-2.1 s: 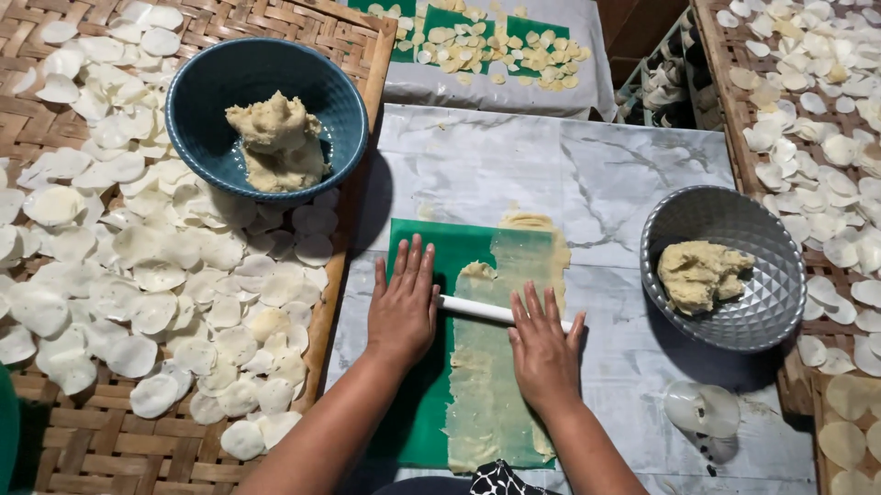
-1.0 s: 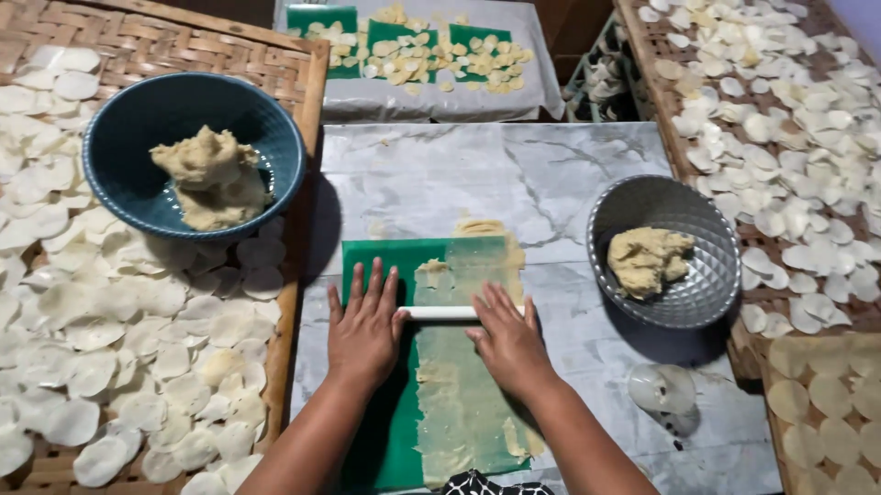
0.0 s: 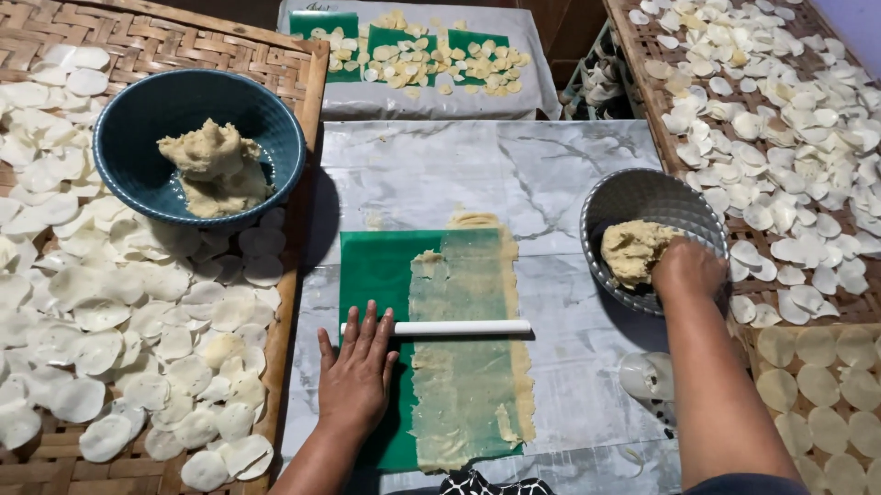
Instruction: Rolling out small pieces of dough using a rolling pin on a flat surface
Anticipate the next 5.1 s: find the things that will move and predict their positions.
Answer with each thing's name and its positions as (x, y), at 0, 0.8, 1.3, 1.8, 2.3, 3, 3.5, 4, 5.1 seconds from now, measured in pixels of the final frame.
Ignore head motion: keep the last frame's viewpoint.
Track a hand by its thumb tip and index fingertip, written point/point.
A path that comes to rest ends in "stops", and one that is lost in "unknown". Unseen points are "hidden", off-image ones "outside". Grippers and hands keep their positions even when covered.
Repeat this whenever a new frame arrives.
white rolling pin: (436, 329) (437, 330) (438, 332) (431, 330) (436, 276) (445, 308) (457, 283) (449, 271) (443, 283)
small piece of dough: hidden (699, 245) (434, 263) stops
left hand: (396, 356)/(387, 313) (396, 355)/(387, 313) (397, 357)/(386, 314) (378, 323)/(377, 315) (399, 277)/(398, 241) (406, 326)/(398, 284) (420, 279)/(415, 260) (412, 247)/(399, 218) (408, 255)/(392, 222)
right hand: (674, 260)/(677, 259) (699, 249)/(729, 239) (442, 287)/(434, 277) (467, 346)/(478, 330) (463, 272)/(480, 252) (469, 330)/(486, 291) (489, 302)/(487, 281) (468, 278)/(469, 242) (469, 292)/(465, 257)

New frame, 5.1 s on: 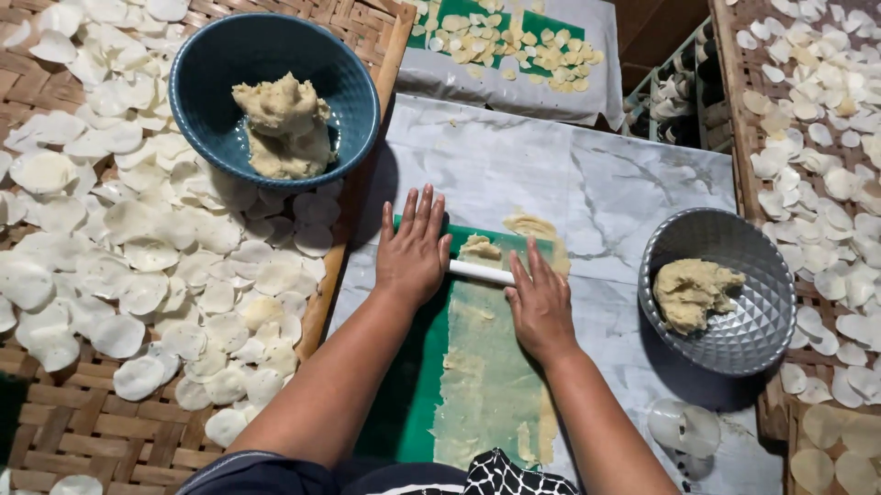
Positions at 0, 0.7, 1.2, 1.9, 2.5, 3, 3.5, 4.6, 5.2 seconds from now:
white rolling pin: (480, 272) (480, 274) (481, 269) (477, 282) (469, 298) (470, 313) (469, 340) (460, 415) (478, 371)
left hand: (451, 237)/(441, 199) (441, 272)/(437, 229) (449, 248)/(439, 214) (443, 257)/(436, 219) (432, 298)/(426, 253) (434, 269)/(425, 228) (435, 282)/(418, 234) (430, 393)/(416, 343) (420, 376)/(425, 361)
right hand: (506, 287)/(510, 251) (500, 312)/(512, 273) (511, 287)/(511, 267) (494, 298)/(519, 261) (492, 333)/(515, 291) (511, 296)/(533, 266) (510, 312)/(530, 281) (484, 407)/(500, 363) (535, 389)/(527, 364)

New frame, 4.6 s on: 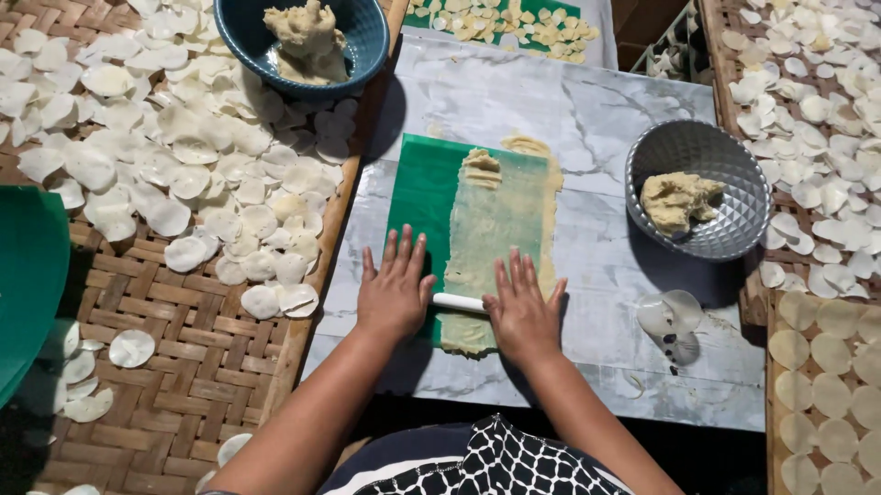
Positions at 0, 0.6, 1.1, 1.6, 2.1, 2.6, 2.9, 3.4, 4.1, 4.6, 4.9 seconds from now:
white rolling pin: (461, 302) (476, 257) (486, 183) (487, 189) (483, 185) (481, 180) (483, 171) (485, 152) (483, 163) stops
small piece of dough: (482, 168) (482, 168) (482, 168) (482, 168) (482, 168) (482, 168) (482, 168) (482, 168) (480, 154) (522, 134) (547, 225)
left hand: (434, 278)/(422, 238) (424, 257)/(429, 243) (440, 184)/(449, 166) (457, 174)/(450, 142) (457, 165)/(449, 138) (463, 147)/(453, 122) (461, 148)/(451, 122) (461, 124)/(452, 102) (463, 128)/(449, 104) (477, 138)/(452, 110) (453, 168)/(450, 155)
right hand: (483, 296)/(497, 261) (528, 279)/(520, 255) (519, 196)/(527, 168) (503, 200)/(526, 170) (498, 191)/(524, 163) (500, 180)/(520, 148) (505, 189)/(505, 167) (495, 156)/(521, 124) (487, 162)/(489, 149) (526, 135)/(529, 131) (553, 227)/(548, 227)

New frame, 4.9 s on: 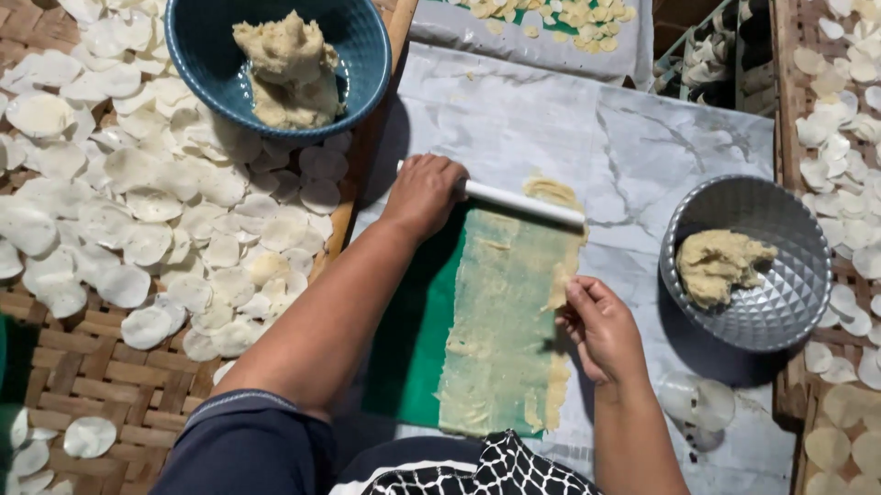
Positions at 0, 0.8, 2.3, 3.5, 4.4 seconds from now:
white rolling pin: (491, 194) (419, 281) (447, 383) (456, 355) (450, 372)
small piece of dough: (566, 285) (440, 374) (434, 382) stops
left hand: (462, 198)/(459, 183) (379, 307)/(367, 292) (415, 380)/(414, 330) (423, 355)/(423, 309) (421, 346)/(414, 298)
right hand: (572, 286)/(567, 284) (452, 370)/(453, 371) (482, 393)/(502, 351) (484, 361)/(514, 318) (494, 350)/(514, 313)

